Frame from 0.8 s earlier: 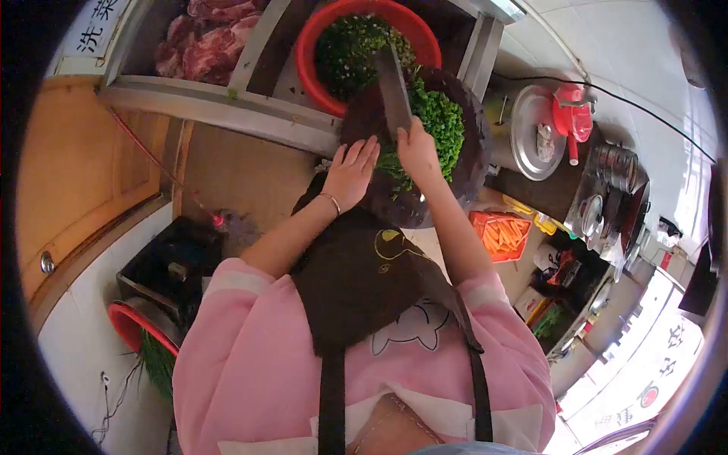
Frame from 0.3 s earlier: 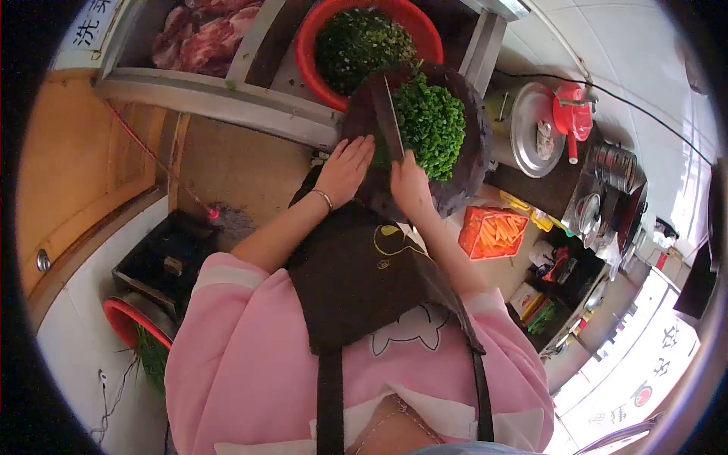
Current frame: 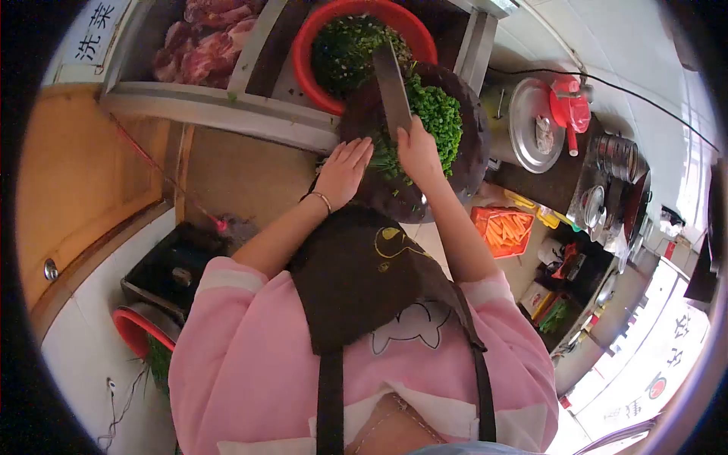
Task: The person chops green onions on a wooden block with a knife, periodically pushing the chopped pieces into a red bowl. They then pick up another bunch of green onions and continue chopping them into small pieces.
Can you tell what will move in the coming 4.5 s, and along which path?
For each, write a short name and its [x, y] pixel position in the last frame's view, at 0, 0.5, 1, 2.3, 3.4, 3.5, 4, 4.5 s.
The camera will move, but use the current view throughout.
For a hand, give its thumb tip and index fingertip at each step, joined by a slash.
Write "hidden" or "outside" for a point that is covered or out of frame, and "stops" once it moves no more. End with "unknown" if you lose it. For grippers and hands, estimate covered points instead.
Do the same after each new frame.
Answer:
steel cleaver: [394, 93] [374, 111] [382, 144] [382, 106] [371, 100] [372, 86] [362, 99] [362, 109]
bunch of green onions: [381, 159] [375, 157] [373, 158] [375, 151] [375, 150] [376, 149] [366, 150] [365, 148]
left hand: [362, 166]/[369, 146] [361, 168]/[368, 154] [363, 170]/[367, 156] [364, 159]/[364, 152] [367, 157]/[368, 151] [368, 154]/[368, 149] [359, 159]/[361, 153] [360, 151]/[361, 147]
right hand: [400, 130]/[408, 126] [385, 149]/[392, 145] [395, 185]/[403, 178] [395, 148]/[402, 146] [382, 140]/[391, 138] [383, 126]/[392, 124] [377, 139]/[384, 135] [377, 149]/[385, 143]

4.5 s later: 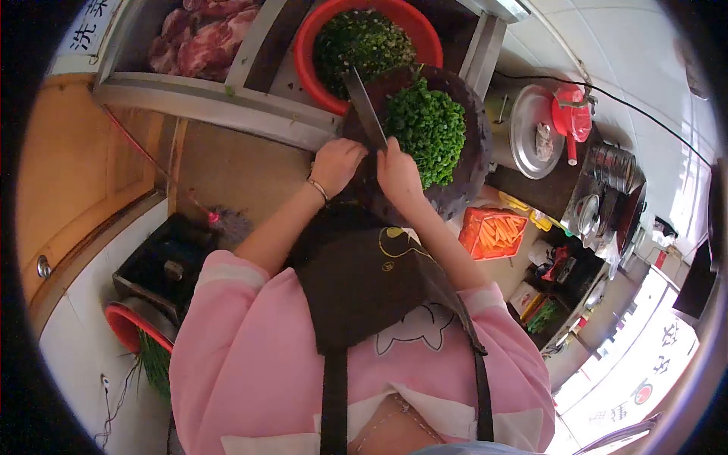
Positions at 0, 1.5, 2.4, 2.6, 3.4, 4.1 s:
steel cleaver: [366, 111] [365, 93] [365, 91] [376, 94] [375, 84] [363, 83]
bunch of green onions: [367, 152] [367, 143] [362, 141] [368, 139] [363, 136] [361, 140]
left hand: [362, 156]/[363, 152] [362, 149]/[362, 142] [354, 147]/[355, 142] [360, 140]/[361, 136] [356, 143]/[354, 137] [356, 143]/[355, 140]
right hand: [379, 154]/[388, 148] [377, 134]/[385, 129] [376, 133]/[385, 130] [386, 136]/[395, 131] [384, 125]/[393, 120] [376, 128]/[384, 125]

